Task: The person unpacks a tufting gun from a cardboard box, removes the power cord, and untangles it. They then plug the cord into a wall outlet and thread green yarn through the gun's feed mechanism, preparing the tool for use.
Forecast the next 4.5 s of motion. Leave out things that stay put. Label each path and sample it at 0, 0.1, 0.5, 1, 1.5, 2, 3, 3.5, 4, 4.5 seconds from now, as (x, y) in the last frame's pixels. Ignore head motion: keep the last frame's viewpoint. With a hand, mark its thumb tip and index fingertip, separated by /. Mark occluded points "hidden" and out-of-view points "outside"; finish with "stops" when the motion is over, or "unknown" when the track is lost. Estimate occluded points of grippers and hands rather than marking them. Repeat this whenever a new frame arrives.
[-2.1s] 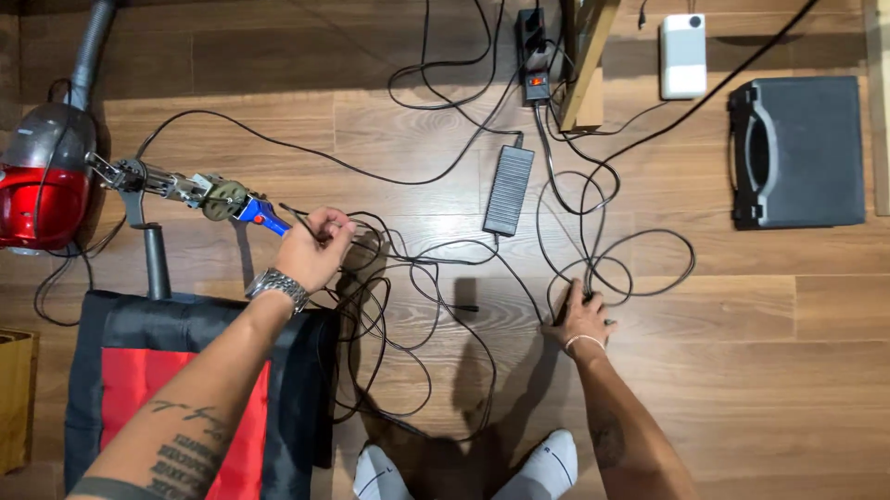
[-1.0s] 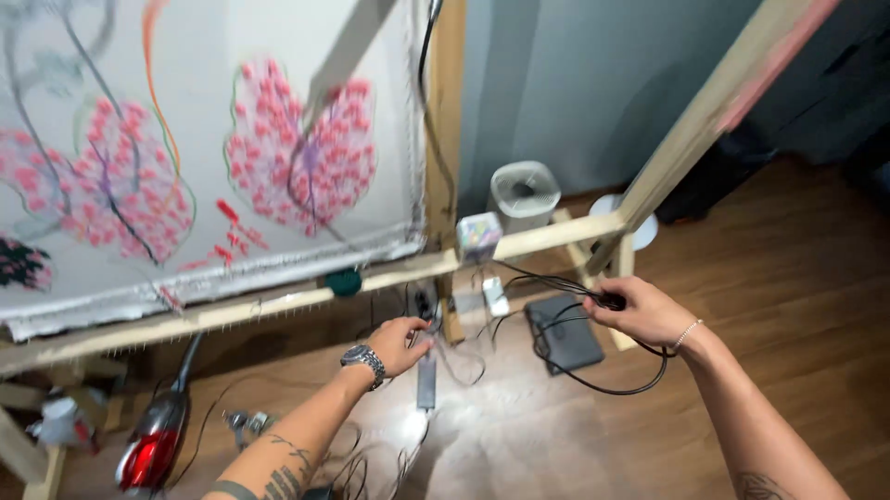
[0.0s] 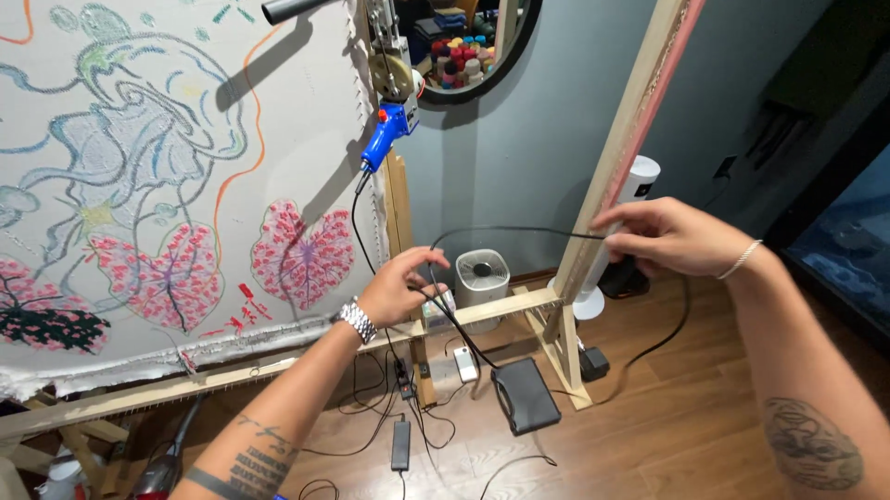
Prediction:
black power cord: (535, 232) (542, 226) (588, 236) (591, 206) (512, 291) (510, 277) (390, 268) (455, 353) (381, 280) (363, 271)
left hand: (444, 288)/(442, 268) (442, 290)/(444, 251) (359, 332)/(360, 320) (412, 353)/(406, 351) (518, 300)/(511, 269) (470, 299)/(452, 336) (318, 225)/(322, 245) (473, 304)/(474, 324) (289, 224)/(258, 262) (306, 225)/(322, 255)
right hand: (605, 242)/(589, 238) (627, 249)/(619, 253) (730, 198)/(732, 213) (645, 188)/(653, 177) (526, 295)/(516, 291) (578, 279)/(565, 276) (609, 424)/(610, 411) (466, 354)/(472, 326) (600, 320)/(601, 319) (497, 464)/(492, 451)

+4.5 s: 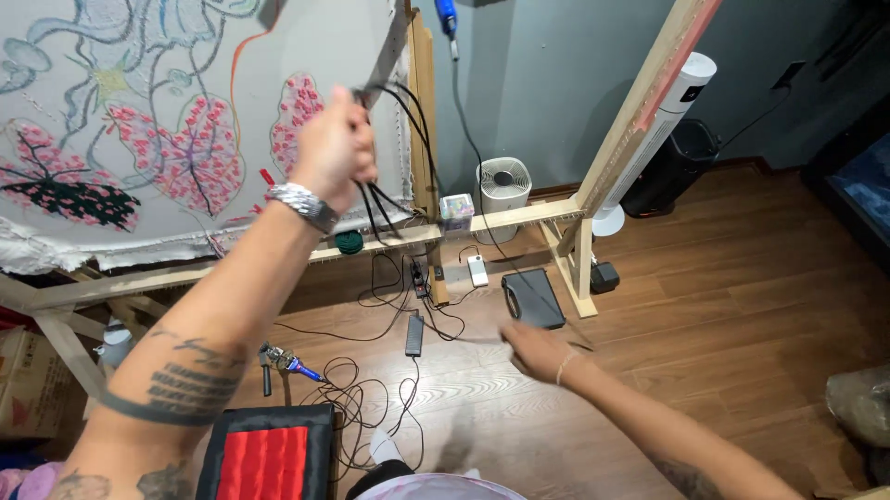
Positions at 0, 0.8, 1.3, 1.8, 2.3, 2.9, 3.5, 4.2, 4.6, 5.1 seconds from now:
black power cord: (392, 160) (422, 101) outside outside outside (335, 127) stops
left hand: (341, 89)/(358, 125) (400, 50)/(375, 74) outside outside outside (290, 103)/(289, 105) (245, 336)/(232, 332) (210, 376)/(204, 377) (285, 374)/(275, 378) (287, 361)/(286, 365)
right hand: (515, 349)/(511, 337) (494, 136)/(500, 142) outside outside outside (485, 85)/(486, 101) (414, 290)/(413, 279) (341, 355)/(345, 353) (362, 398)/(367, 393) (349, 381)/(360, 377)

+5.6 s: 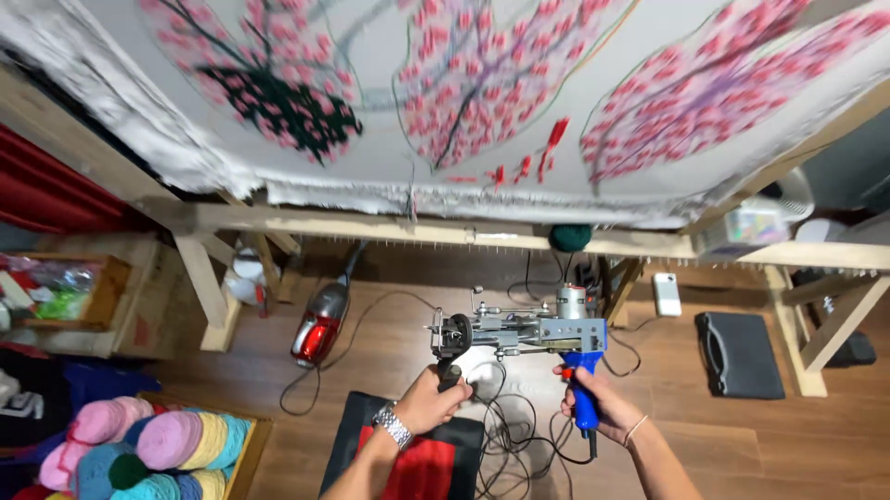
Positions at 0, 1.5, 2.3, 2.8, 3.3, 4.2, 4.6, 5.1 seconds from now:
tufting gun with blue handle: (535, 333) outside outside outside outside outside outside outside
left hand: (469, 391)/(456, 397) outside outside outside outside outside outside outside
right hand: (578, 372)/(560, 378) outside outside outside outside outside outside outside

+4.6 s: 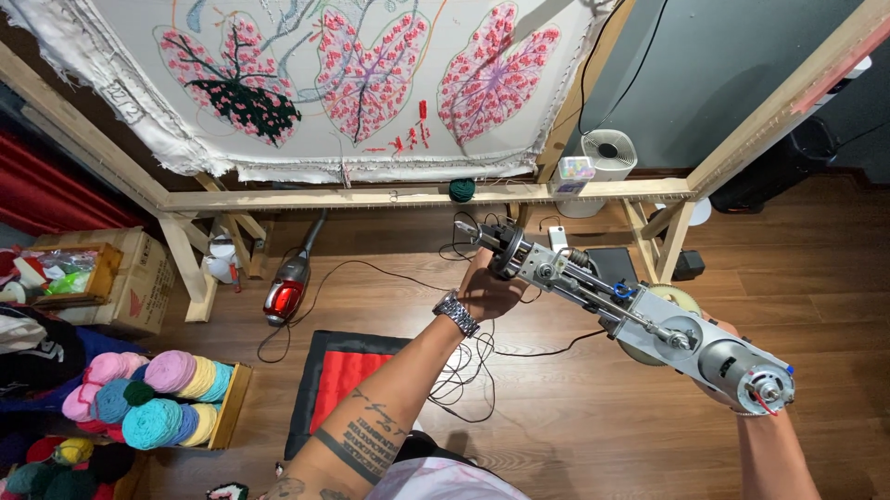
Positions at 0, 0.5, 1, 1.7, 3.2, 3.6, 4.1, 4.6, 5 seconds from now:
tufting gun with blue handle: (630, 315) (629, 313) (629, 314) (628, 312) (642, 296) (615, 296) (610, 312) (583, 314) (576, 307)
left hand: (526, 274)/(519, 265) (523, 267)/(516, 264) (537, 274)/(529, 254) (519, 259)/(518, 264) (521, 292)/(520, 298) (530, 303)/(511, 313) (540, 320)/(522, 329) (522, 314)/(510, 317) (514, 307)/(502, 312)
right hand: (700, 317)/(673, 312) (700, 338)/(676, 333) (691, 343)/(668, 337) (707, 357)/(683, 350) (660, 357)/(638, 343) (663, 337)/(631, 355) (651, 353)/(623, 369) (615, 358)/(611, 371) (613, 352)/(608, 366)

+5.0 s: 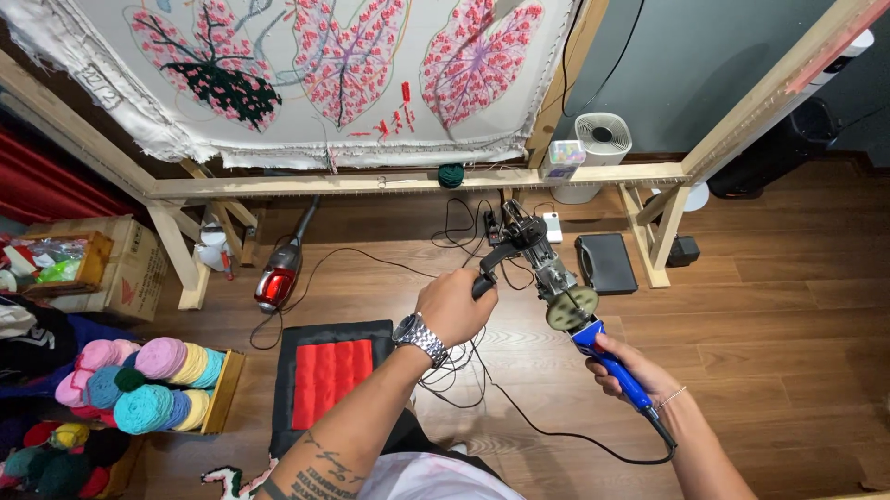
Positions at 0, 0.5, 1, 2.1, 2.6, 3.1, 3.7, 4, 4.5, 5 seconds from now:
tufting gun with blue handle: (560, 292) (557, 279) (502, 234) (406, 147) (400, 138) (410, 133) (422, 130) (428, 125) (397, 167) (406, 158)
left hand: (494, 291)/(482, 296) (486, 278)/(472, 288) (430, 224)/(421, 231) (332, 127)/(328, 140) (322, 118)/(319, 131) (331, 113)/(326, 128) (344, 111)/(343, 123) (354, 120)/(349, 137) (360, 151)/(362, 152) (360, 118)/(355, 142)
right hand: (599, 337)/(594, 352) (589, 331)/(594, 344) (541, 283)/(541, 300) (443, 195)/(448, 213) (442, 185)/(443, 204) (448, 184)/(452, 199) (465, 179)/(462, 198) (452, 174)/(463, 183) (418, 182)/(440, 153) (442, 172)/(451, 147)

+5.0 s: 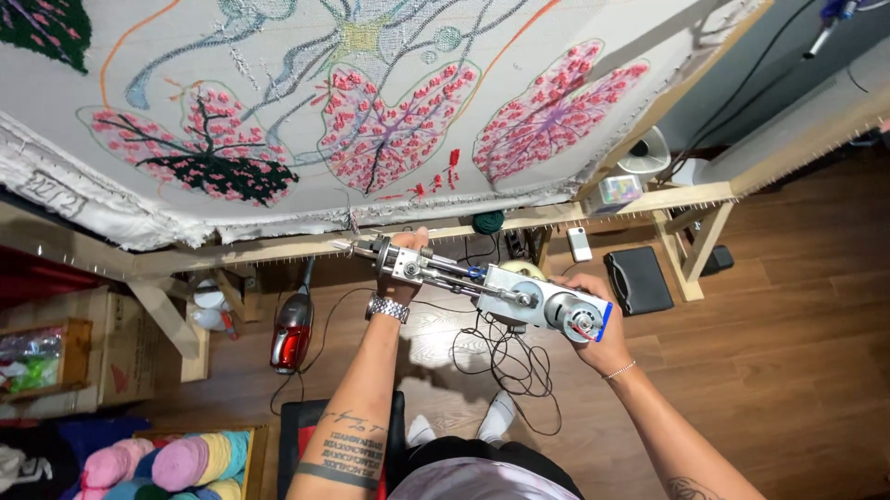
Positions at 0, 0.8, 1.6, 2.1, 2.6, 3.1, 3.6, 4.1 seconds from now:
tufting gun with blue handle: (498, 290) (450, 319) (401, 326) (392, 342) (386, 355) (388, 348) (332, 344) (205, 341)
dark green yarn ball: (488, 221) (488, 221) (474, 210) (474, 202) (494, 220) (501, 223) (607, 272) (717, 337)
left hand: (424, 231)/(418, 258) (402, 244)/(403, 255) (429, 247)/(435, 241) (451, 235)/(454, 232) (457, 241)/(455, 251) (467, 231)/(467, 245) (408, 212)/(411, 223) (268, 191)/(271, 206)
right hand: (553, 316)/(565, 286) (507, 250)/(507, 225) (490, 201)/(470, 203) (476, 205)/(476, 184) (494, 222)/(511, 197) (494, 228)/(514, 199) (635, 284)/(600, 253) (745, 342)/(718, 318)

